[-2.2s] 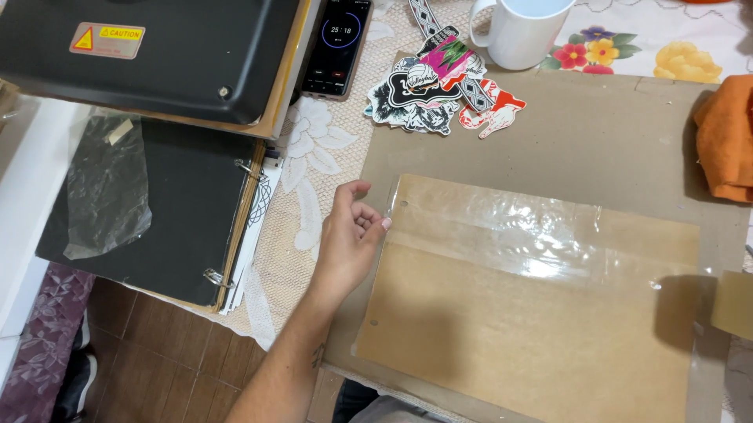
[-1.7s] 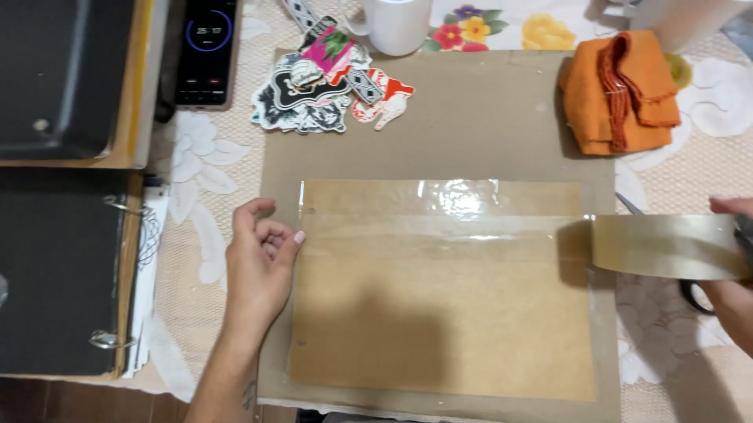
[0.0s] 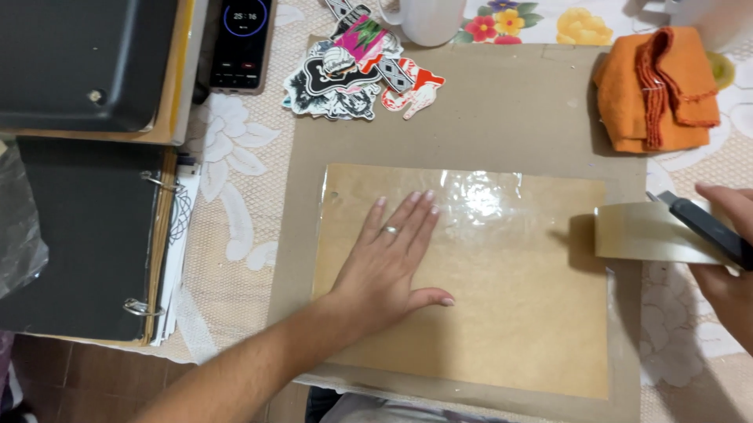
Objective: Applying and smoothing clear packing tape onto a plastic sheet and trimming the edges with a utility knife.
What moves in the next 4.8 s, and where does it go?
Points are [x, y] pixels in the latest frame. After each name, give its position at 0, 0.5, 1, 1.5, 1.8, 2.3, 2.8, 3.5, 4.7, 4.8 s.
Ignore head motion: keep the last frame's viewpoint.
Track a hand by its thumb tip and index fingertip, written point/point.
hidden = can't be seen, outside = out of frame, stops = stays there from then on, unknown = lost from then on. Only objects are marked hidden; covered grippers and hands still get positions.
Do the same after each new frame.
roll of clear packing tape: [657, 234] [660, 234] [695, 243] [724, 247] [724, 247] [724, 247] [723, 244] outside [701, 174] [696, 168]
black and red utility knife: [706, 226] [707, 227] [725, 231] outside [650, 290] [630, 300] outside outside outside outside
left hand: [455, 301]/[436, 208] [586, 328]/[590, 222] [584, 323]/[596, 229] [585, 323]/[609, 257] [585, 326]/[612, 256] [582, 327]/[613, 257] [585, 326]/[615, 244] [579, 337]/[639, 251] [589, 319]/[616, 229] [584, 309]/[613, 222]
right hand: [687, 237]/[705, 189] [706, 253]/[706, 190] outside/[744, 194] outside [648, 352]/[661, 307] [637, 362]/[648, 301] [735, 280]/outside outside unknown

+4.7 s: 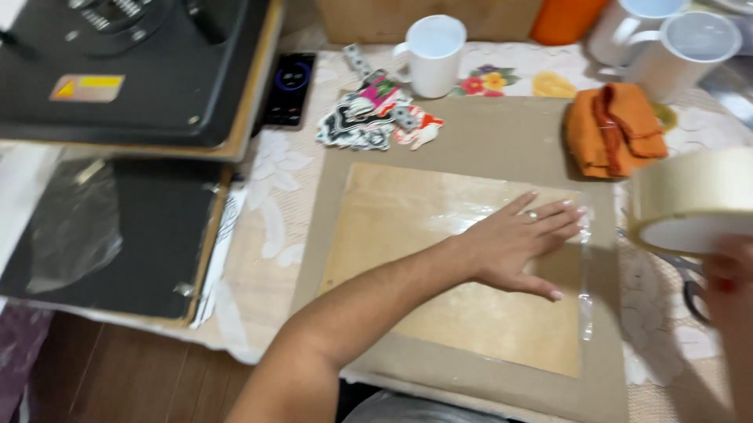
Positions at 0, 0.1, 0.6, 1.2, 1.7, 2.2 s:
roll of clear packing tape: [633, 178] [628, 173] [574, 170] [567, 158] [609, 217] [585, 216]
black and red utility knife: [692, 144] [686, 139] [624, 138] [614, 130] [730, 193] [676, 204]
left hand: [563, 303]/[583, 230] [559, 296]/[579, 224] [461, 250]/[446, 184] [417, 284]/[394, 210] [445, 196]/[473, 205] [505, 203]/[504, 195]

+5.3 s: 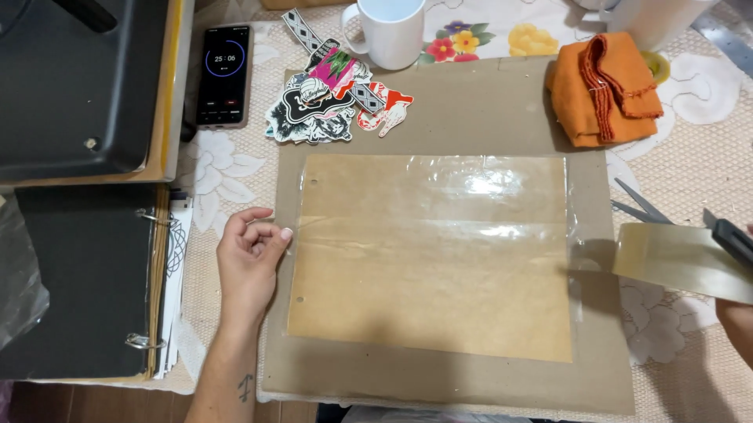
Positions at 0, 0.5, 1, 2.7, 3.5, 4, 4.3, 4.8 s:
roll of clear packing tape: hidden hidden [663, 261] [636, 243] [638, 248] [646, 244] [654, 245] [662, 247]
black and red utility knife: hidden hidden [691, 251] [656, 225] [663, 234] [673, 223] [693, 228] [593, 277]
left hand: [287, 232]/[268, 214] [294, 233]/[276, 219] [297, 231]/[278, 218] [461, 292]/[411, 212] [504, 307]/[481, 223] [516, 295]/[521, 230] [521, 296]/[543, 235] [527, 307]/[560, 251]

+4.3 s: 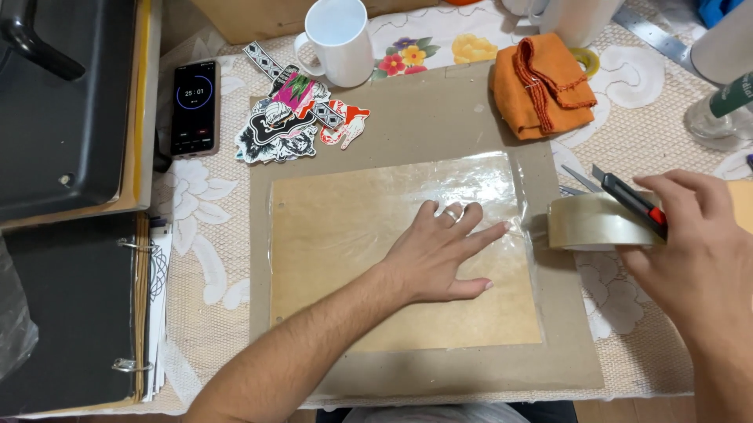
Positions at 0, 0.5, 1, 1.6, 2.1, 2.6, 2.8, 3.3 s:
roll of clear packing tape: [600, 222] [602, 222] [602, 222] [624, 210] [657, 265] [601, 266] [591, 278] [556, 272]
black and red utility knife: [633, 202] [548, 258] [565, 309] [689, 186] outside [683, 266] [674, 265] [645, 262]
left hand: [487, 284]/[501, 224] [493, 293]/[518, 237] [497, 311]/[517, 235] [495, 316]/[517, 235] [548, 250]/[565, 239] [511, 248]/[513, 250] [516, 256]/[519, 251] [389, 244]/[388, 242]
right hand: [633, 240]/[644, 179] [546, 332]/[554, 274] [584, 371]/[588, 298] [647, 227]/[660, 177] [685, 267]/[714, 226] [610, 281]/[638, 228] [596, 274]/[583, 229] [573, 284]/[589, 244]

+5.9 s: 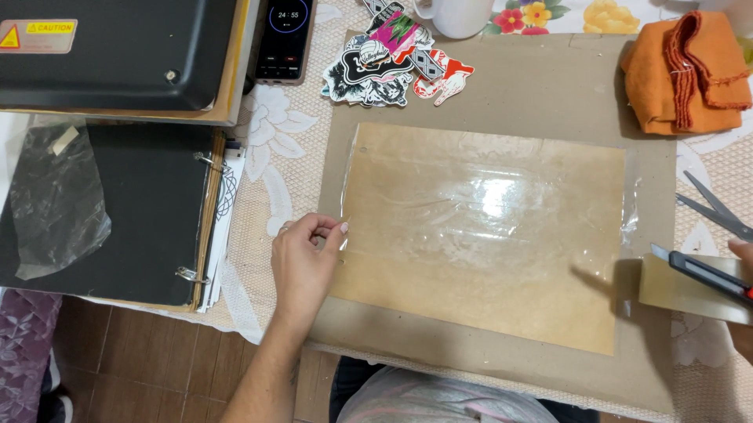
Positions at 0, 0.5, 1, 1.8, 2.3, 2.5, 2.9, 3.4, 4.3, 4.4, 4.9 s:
roll of clear packing tape: hidden hidden [692, 288] [693, 288] [707, 288] [716, 293] [721, 288] [721, 288] [741, 278] [742, 276] outside
black and red utility knife: hidden hidden [704, 280] [692, 283] [713, 285] [740, 287] [652, 322] [635, 314] outside outside outside
left hand: [341, 230]/[338, 231] [337, 224]/[310, 212] [459, 295]/[428, 223] [564, 335]/[564, 249] [575, 327]/[565, 263] [574, 321]/[595, 281] [588, 341]/[617, 277] [589, 342]/[607, 277] [584, 348]/[622, 285] [587, 347]/[625, 284] [580, 319]/[614, 247]

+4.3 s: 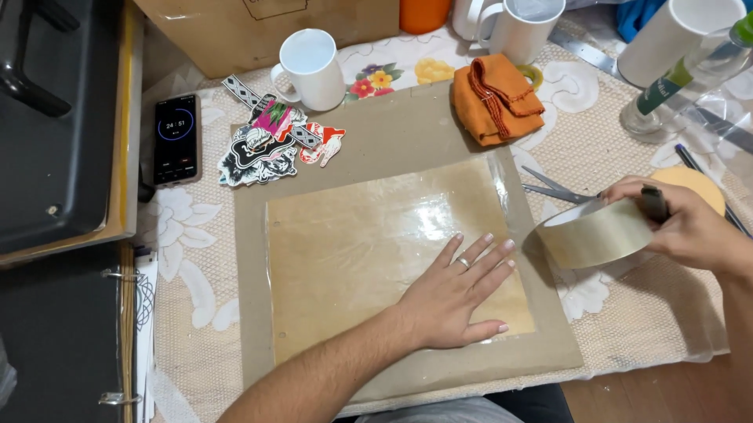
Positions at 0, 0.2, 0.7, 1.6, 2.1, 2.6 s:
roll of clear packing tape: [594, 233] [595, 230] [696, 239] [432, 223] [438, 234] [433, 251]
black and red utility knife: [654, 203] [656, 201] [609, 197] [501, 187] [510, 205] [499, 233]
left hand: [503, 330]/[513, 266] [504, 328]/[513, 265] [492, 306]/[496, 238] [359, 252]/[367, 239] [372, 247]/[371, 241] [398, 229]/[400, 223]
right hand: [619, 244]/[606, 206] [619, 242]/[606, 204] [740, 242]/[738, 200] [450, 222]/[449, 186] [457, 231]/[458, 201] [434, 272]/[446, 230]

